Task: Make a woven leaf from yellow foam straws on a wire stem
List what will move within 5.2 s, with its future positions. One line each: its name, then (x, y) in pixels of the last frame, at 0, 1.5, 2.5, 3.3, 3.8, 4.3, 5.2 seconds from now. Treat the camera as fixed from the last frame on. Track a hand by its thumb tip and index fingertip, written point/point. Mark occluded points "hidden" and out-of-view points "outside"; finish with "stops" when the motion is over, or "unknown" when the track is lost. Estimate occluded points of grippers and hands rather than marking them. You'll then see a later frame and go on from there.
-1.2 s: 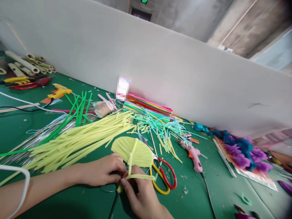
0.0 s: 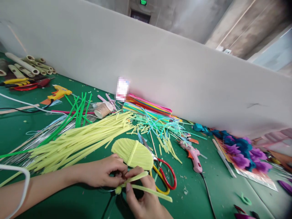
yellow woven leaf on wire stem: (132, 155) (133, 146) (134, 144) (138, 151) (140, 152) (136, 155) (129, 140)
long yellow foam straw: (129, 183) (126, 167) (129, 167) (130, 181) (131, 187) (123, 198) (129, 177)
left hand: (122, 183)/(119, 183) (126, 166)/(125, 172) (123, 169)/(132, 166) (113, 133)/(117, 129) (122, 144)/(125, 138) (121, 144)/(127, 141) (120, 144)/(129, 149)
right hand: (128, 186)/(127, 179) (145, 162)/(142, 168) (150, 160)/(146, 161) (159, 160)/(148, 168) (154, 198)/(141, 193) (147, 216)/(134, 207) (160, 154)/(173, 146)

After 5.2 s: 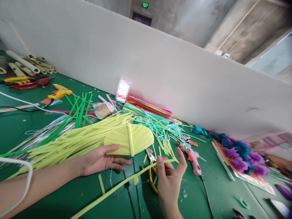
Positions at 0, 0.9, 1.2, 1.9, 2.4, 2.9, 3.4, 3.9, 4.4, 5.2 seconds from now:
long yellow foam straw: (129, 179) (120, 181) (117, 182) (117, 180) (117, 181) (116, 179) (114, 181) (115, 179) stops
right hand: (161, 157)/(173, 149) (146, 173)/(143, 170) (141, 176)/(138, 166) (140, 176)/(138, 158) (139, 171)/(138, 168) (140, 171)/(134, 165) (138, 175)/(134, 166) (142, 172)/(141, 159) (144, 170)/(154, 152) (146, 172)/(150, 152)

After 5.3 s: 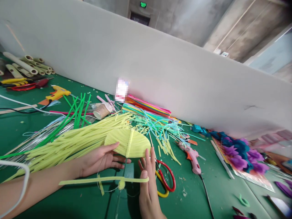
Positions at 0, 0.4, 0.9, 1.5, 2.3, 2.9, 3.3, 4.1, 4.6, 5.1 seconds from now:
yellow woven leaf on wire stem: (129, 145) (129, 145) (130, 146) (137, 142) (145, 140) (140, 143) (139, 143) (138, 145) (144, 145) (144, 147)
long yellow foam straw: (115, 178) (115, 180) (115, 179) (122, 174) (126, 167) (128, 175) (127, 170) (124, 166) (125, 158) (125, 158)
left hand: (121, 144)/(130, 149) (121, 145)/(131, 153) (121, 144)/(129, 153) (124, 155)/(132, 156) (119, 156)/(126, 153) (126, 174)/(124, 177) (125, 169)/(123, 173) (123, 164)/(116, 170) (121, 154)/(116, 159) (120, 151)/(116, 153)
right hand: (145, 171)/(148, 151) (145, 172)/(143, 152) (146, 169)/(134, 179) (152, 168)/(145, 181) (156, 166)/(148, 176) (144, 175)/(140, 181) (135, 174)/(136, 171) (141, 167)/(136, 176) (142, 166)/(137, 174) (144, 165)/(138, 170)

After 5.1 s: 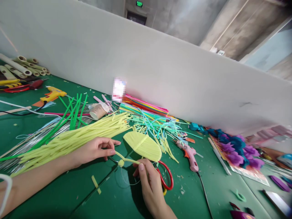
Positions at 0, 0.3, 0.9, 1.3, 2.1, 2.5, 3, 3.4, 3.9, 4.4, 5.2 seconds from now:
left hand: (116, 151)/(112, 154) (117, 147)/(114, 148) (113, 151)/(117, 152) (111, 149)/(115, 148) (111, 148)/(116, 148) (111, 147)/(116, 147) (112, 156)/(114, 159) (114, 151)/(117, 151) (113, 151)/(120, 147) (113, 154)/(121, 146) (114, 153)/(122, 145)
right hand: (141, 165)/(135, 169) (143, 163)/(138, 170) (141, 165)/(136, 171) (138, 167)/(133, 174) (135, 168)/(131, 176) stops

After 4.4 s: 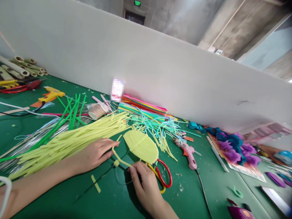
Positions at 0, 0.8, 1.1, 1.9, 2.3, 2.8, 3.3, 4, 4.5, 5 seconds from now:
yellow woven leaf on wire stem: (140, 147) (140, 147) (140, 147) (139, 146) (140, 147) (147, 149) (148, 148) (149, 148) (150, 148) (162, 146)
long yellow foam straw: (119, 159) (119, 159) (118, 159) (118, 160) (118, 160) (120, 160) (120, 163) (120, 161) (121, 160) (132, 155)
left hand: (113, 153)/(120, 145) (113, 152)/(121, 144) (113, 151)/(120, 146) (112, 153)/(117, 153) (112, 156)/(118, 157) (112, 153)/(123, 145) (112, 147)/(119, 136) (113, 149)/(115, 145) (111, 140)/(101, 149) (109, 139)/(108, 148)
right hand: (133, 168)/(130, 175) (132, 168)/(129, 175) (132, 168)/(129, 175) (133, 168)/(128, 171) (134, 170)/(128, 170) (136, 175)/(130, 171) (137, 179)/(131, 173) (139, 180)/(133, 173) (141, 179)/(134, 173) (151, 176)/(144, 169)

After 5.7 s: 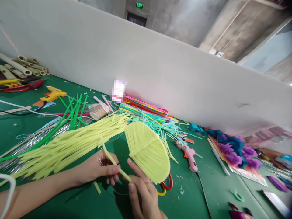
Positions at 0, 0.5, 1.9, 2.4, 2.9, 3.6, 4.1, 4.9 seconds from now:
yellow woven leaf on wire stem: (146, 150) (144, 146) (142, 149) (142, 148) (139, 148) (138, 147) (137, 144) (134, 137)
long yellow foam straw: (118, 168) (118, 162) (119, 163) (120, 157) (119, 157) (120, 155) (119, 153) (118, 152)
left hand: (121, 168)/(116, 174) (121, 162)/(116, 167) (121, 167)/(117, 173) (121, 164)/(121, 165) (119, 158)/(117, 161) (120, 154)/(117, 161) (119, 151)/(117, 158) (117, 150)/(116, 156)
right hand: (131, 185)/(125, 177) (132, 181)/(126, 174) (134, 174)/(126, 176) (135, 172)/(126, 174) (130, 176)/(123, 177) (132, 176)/(127, 170) (137, 171)/(140, 159) (137, 163)/(131, 167)

